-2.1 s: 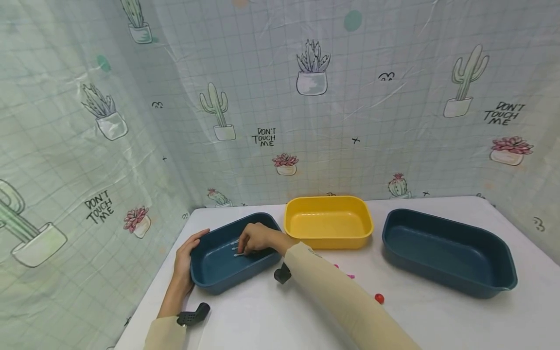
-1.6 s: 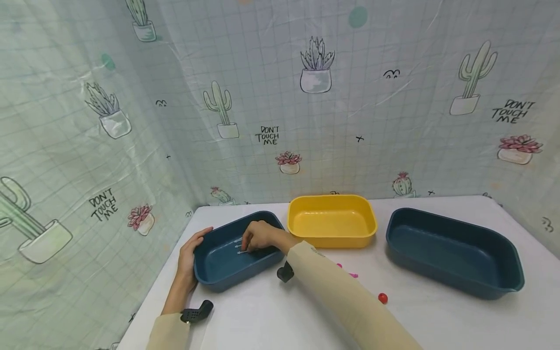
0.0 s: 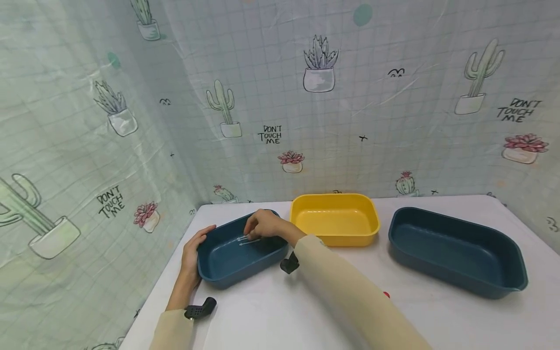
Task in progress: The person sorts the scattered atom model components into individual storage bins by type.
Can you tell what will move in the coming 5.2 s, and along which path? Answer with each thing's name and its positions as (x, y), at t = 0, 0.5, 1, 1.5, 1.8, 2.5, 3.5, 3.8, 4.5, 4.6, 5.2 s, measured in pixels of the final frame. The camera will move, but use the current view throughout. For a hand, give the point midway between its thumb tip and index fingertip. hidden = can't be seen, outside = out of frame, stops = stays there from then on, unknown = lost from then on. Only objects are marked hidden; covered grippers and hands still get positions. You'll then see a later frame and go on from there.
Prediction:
thin white stick: hidden hidden hidden hidden hidden (340, 277) (339, 276) (340, 275) (341, 271) (341, 271) (341, 265)
right hand: (244, 237) (253, 236) (279, 243) (317, 252) (330, 258) (337, 274) (336, 277) (336, 276) (337, 269) (338, 269) (337, 265)

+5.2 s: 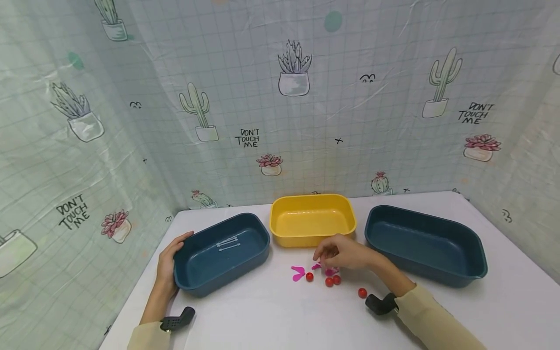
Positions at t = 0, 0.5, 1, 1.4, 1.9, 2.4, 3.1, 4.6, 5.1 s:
thin white stick: (319, 264) (316, 262) (306, 256) (296, 252) (286, 249) (276, 245) (257, 233) (231, 240) (226, 245)
right hand: (316, 265) (313, 264) (304, 258) (295, 253) (283, 251) (274, 245) (256, 235) (229, 240) (225, 246)

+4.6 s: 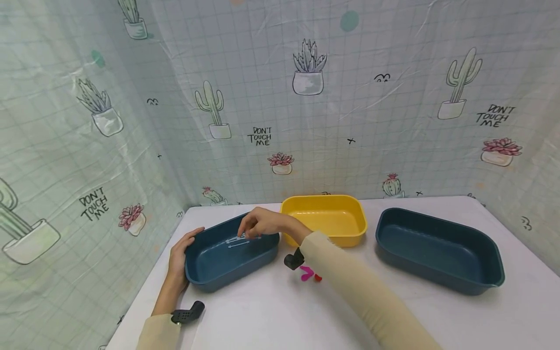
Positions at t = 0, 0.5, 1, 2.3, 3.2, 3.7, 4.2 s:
thin white stick: (242, 237) (237, 242) (236, 247) (237, 250) (242, 248) stops
right hand: (240, 237) (236, 242) (235, 246) (235, 249) (240, 236) (252, 240) (278, 240)

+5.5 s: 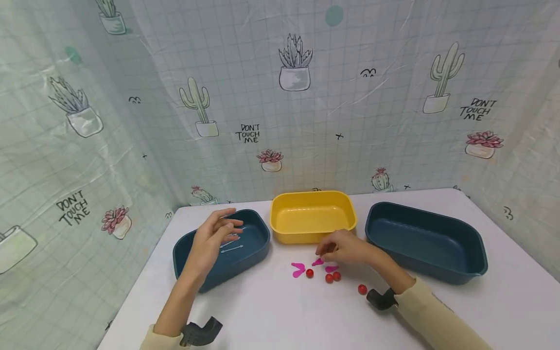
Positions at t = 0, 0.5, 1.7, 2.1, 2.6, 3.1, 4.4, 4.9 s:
pink teardrop piece: (331, 268) (331, 268) (331, 268) (331, 267) (330, 261) (329, 256) (318, 236) (305, 217)
left hand: (231, 216) (274, 237) (280, 222) (278, 218) (280, 220) (276, 219) stops
right hand: (318, 260) (327, 265) (330, 268) (330, 268) (329, 263) (327, 256) (313, 232) (300, 213)

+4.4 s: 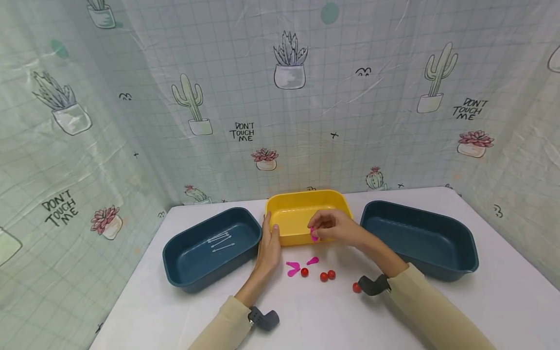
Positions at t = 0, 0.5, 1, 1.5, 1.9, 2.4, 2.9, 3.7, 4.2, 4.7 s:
pink teardrop piece: (314, 235) (300, 216) (295, 209) (290, 211) (289, 216) (289, 223) stops
right hand: (309, 231) (296, 212) (290, 203) (285, 206) (284, 211) (284, 217) (284, 219) (282, 222) (284, 221) (289, 214)

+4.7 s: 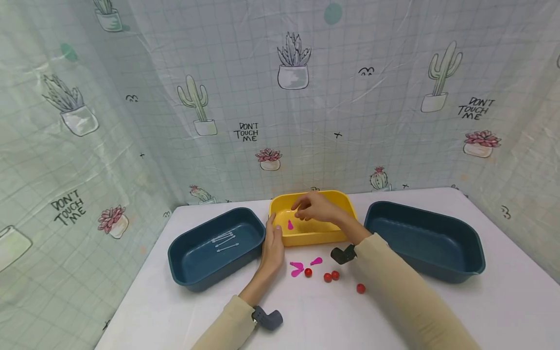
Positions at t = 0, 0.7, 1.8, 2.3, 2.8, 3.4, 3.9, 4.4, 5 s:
right hand: (292, 213) (307, 239) (311, 263) (312, 266) (313, 267) (313, 267) (312, 266) (311, 262) (309, 255)

